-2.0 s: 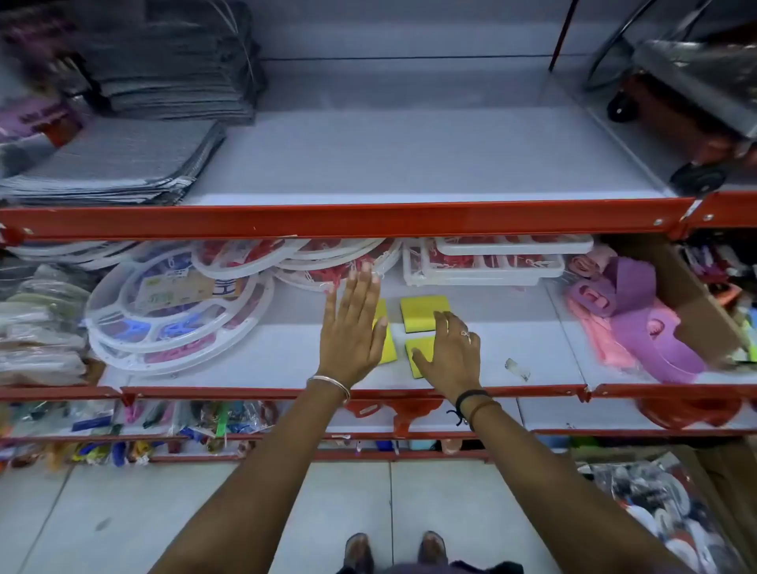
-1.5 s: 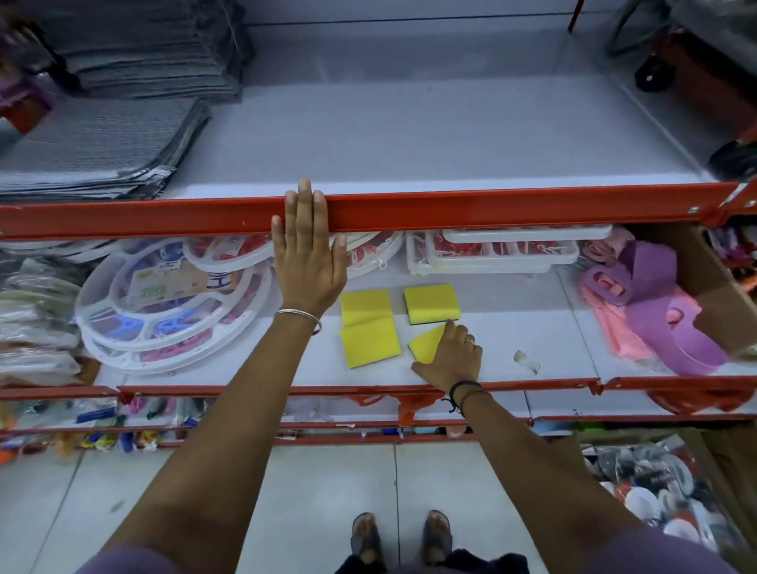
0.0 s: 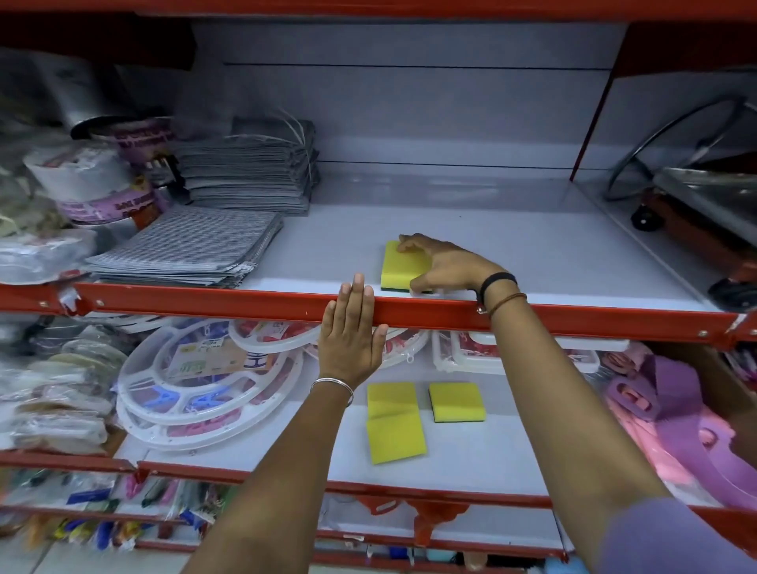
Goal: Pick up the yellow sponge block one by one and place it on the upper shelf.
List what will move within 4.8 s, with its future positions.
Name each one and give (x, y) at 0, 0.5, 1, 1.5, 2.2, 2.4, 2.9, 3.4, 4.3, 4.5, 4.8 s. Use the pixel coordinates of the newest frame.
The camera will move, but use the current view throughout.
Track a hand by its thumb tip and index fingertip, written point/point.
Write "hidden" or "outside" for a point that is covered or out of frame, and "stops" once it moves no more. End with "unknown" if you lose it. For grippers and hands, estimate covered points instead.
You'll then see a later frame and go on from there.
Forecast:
yellow sponge block: (396, 436) (396, 436) (391, 434) (442, 413) (463, 268) stops
yellow sponge block: (392, 398) (392, 398) (392, 398) (392, 398) (392, 398) (392, 398) (392, 398) (393, 415) (523, 265) stops
right hand: (412, 287)/(398, 250) (411, 399)/(411, 389) (401, 460)/(394, 410) (418, 424)/(452, 387) (438, 256)/(488, 241) (452, 243)/(496, 238) (393, 390)/(403, 383) (392, 433)/(407, 396) (500, 265)/(557, 241) (500, 263)/(551, 244) (506, 252)/(553, 254)

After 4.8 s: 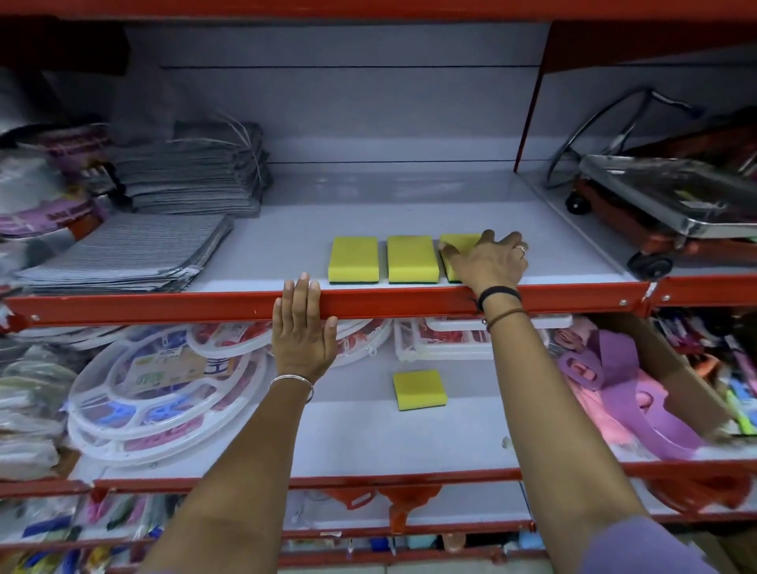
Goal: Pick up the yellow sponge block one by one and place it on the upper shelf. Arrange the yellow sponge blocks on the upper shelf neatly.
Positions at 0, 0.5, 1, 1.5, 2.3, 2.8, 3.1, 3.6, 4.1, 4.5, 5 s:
yellow sponge block: (354, 258) (354, 258) (354, 258) (354, 258) (354, 258) (354, 258) (355, 262) (331, 272) (327, 274) (326, 266) (326, 266)
yellow sponge block: (413, 258) (413, 258) (413, 258) (413, 258) (413, 258) (413, 258) (410, 259) (381, 269) (370, 272) (386, 272) (386, 272)
yellow sponge block: (464, 256) (469, 257) (469, 257) (469, 257) (469, 257) (469, 257) (469, 257) (469, 257) (469, 257) (469, 257) (449, 265)
yellow sponge block: (419, 389) (419, 389) (415, 389) (413, 401) (533, 244) (531, 259) (531, 259) (531, 259) (531, 259) (531, 259) (499, 261)
left hand: (325, 310)/(306, 277) (326, 311)/(307, 277) (329, 313)/(307, 280) (328, 311)/(309, 276) (327, 313)/(306, 279) (338, 286)/(325, 270) (368, 252)/(369, 245) (348, 268)/(349, 251) (349, 275)/(352, 259) (415, 226)/(420, 229) (443, 258)/(445, 245)
right hand: (445, 240)/(490, 239) (406, 366)/(409, 363) (423, 413)/(419, 370) (395, 410)/(423, 387) (512, 238)/(563, 226) (456, 226)/(476, 219) (416, 252)/(420, 241) (393, 264)/(376, 251) (389, 272)/(368, 259) (497, 217)/(486, 213) (512, 255)/(498, 242)

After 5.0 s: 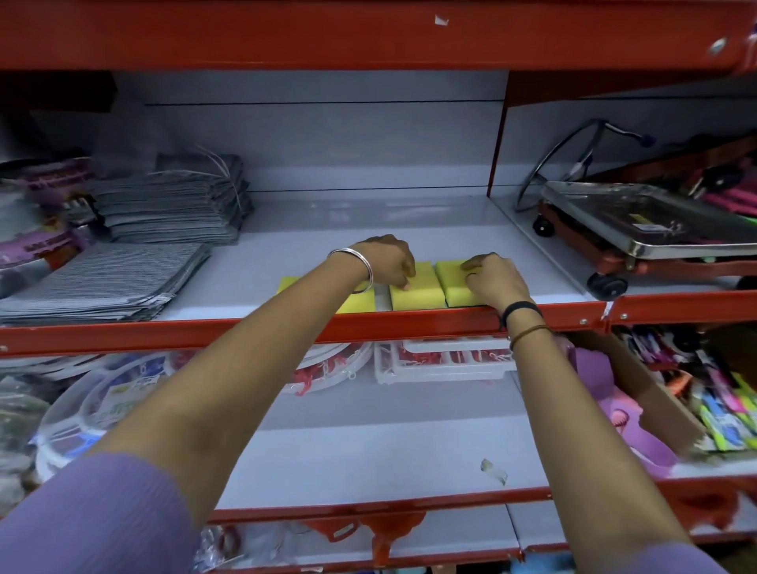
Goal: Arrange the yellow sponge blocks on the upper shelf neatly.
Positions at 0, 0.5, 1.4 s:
yellow sponge block: (416, 288) (402, 291) (395, 290)
yellow sponge block: (465, 283) (451, 288) (442, 287)
left hand: (409, 281)/(412, 269) (395, 293)/(397, 280) (377, 288)/(394, 288)
right hand: (475, 278)/(463, 265) (469, 284)/(451, 274) (448, 300)/(419, 283)

